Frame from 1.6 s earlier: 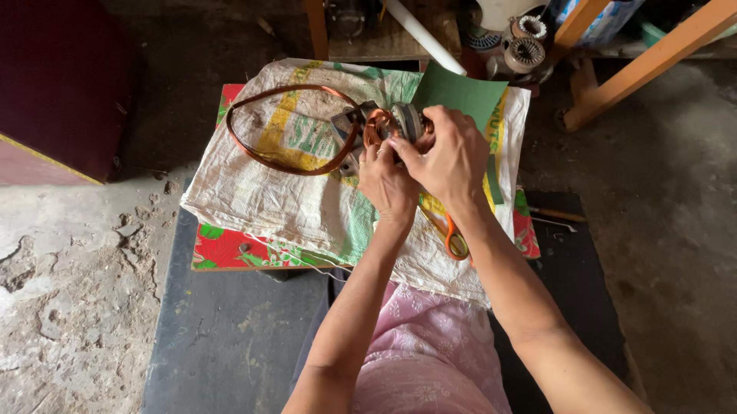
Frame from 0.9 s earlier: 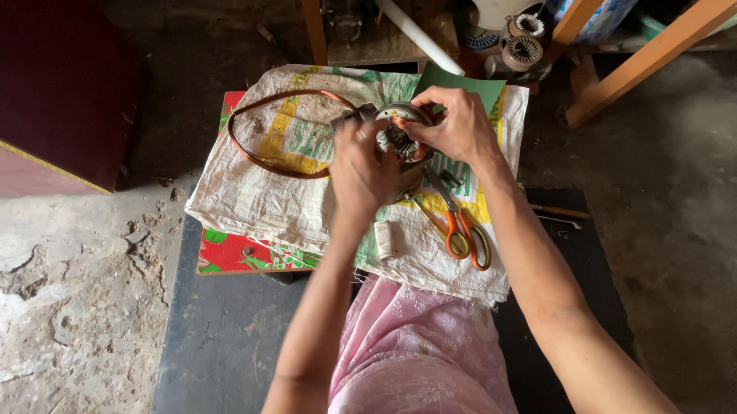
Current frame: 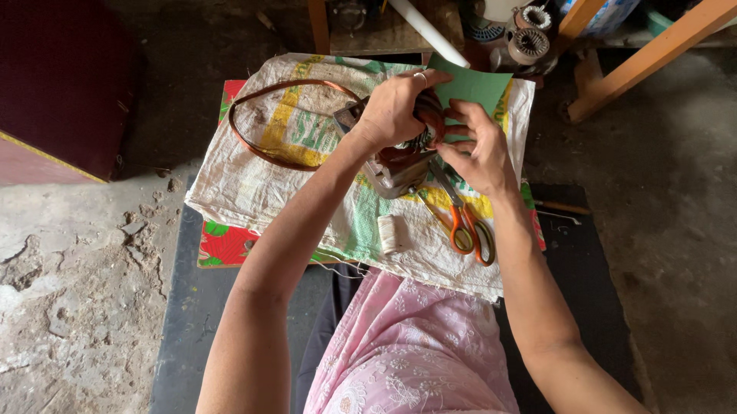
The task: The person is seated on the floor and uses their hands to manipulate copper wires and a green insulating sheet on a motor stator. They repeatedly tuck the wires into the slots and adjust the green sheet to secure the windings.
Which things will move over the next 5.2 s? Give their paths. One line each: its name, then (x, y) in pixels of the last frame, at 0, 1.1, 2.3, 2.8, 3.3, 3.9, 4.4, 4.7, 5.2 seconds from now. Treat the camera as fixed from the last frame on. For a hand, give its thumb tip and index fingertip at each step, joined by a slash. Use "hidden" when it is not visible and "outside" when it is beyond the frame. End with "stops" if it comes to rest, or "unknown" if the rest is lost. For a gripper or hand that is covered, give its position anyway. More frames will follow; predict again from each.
small green insulation strip: hidden hidden (475, 177) (437, 148) (428, 145) (430, 151) stops
left hand: (428, 118)/(446, 77) (429, 125)/(426, 99) (418, 94)/(424, 101) (421, 90)/(419, 94) (424, 92)/(422, 96) (425, 94)/(421, 98) (427, 93)/(422, 99) (427, 95)/(423, 97) (417, 102)/(414, 89)
right hand: (439, 146)/(450, 102) (461, 133)/(462, 114) (466, 167)/(470, 165) (452, 150)/(448, 144) (434, 156)/(437, 142) (429, 152)/(431, 146) (426, 154)/(426, 147) (426, 152)/(428, 146) (431, 153)/(432, 145)

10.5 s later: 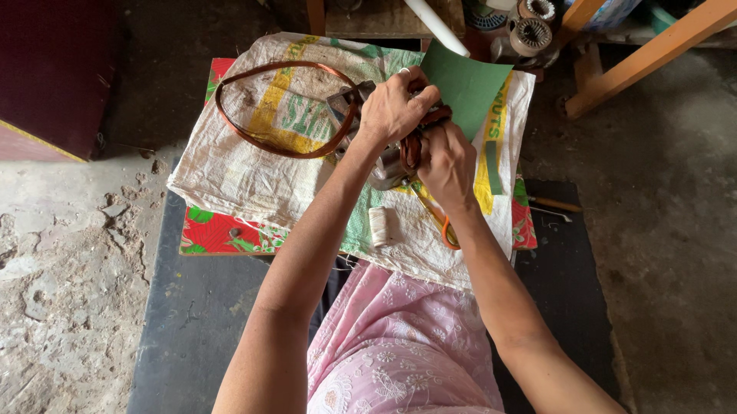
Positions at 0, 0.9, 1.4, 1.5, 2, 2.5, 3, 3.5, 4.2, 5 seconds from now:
right hand: (421, 136)/(431, 138) (426, 139)/(431, 137) (427, 143)/(432, 138) (426, 143)/(431, 138) (430, 150)/(429, 138) (421, 147)/(426, 145) (448, 150)/(444, 142) (443, 160)/(442, 151) stops

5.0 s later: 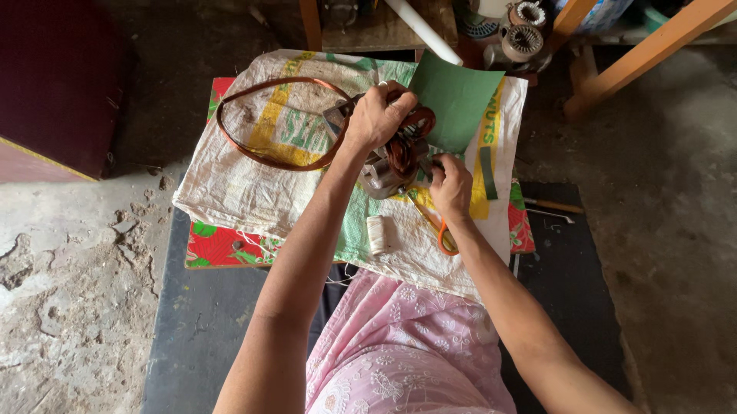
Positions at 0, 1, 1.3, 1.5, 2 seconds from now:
small green insulation strip: (432, 164) (421, 156) (414, 154) (413, 153) (418, 150)
right hand: (437, 166)/(436, 159) (436, 160)/(425, 145) (426, 161)/(418, 147) (423, 164)/(416, 148) (423, 153)/(423, 142)

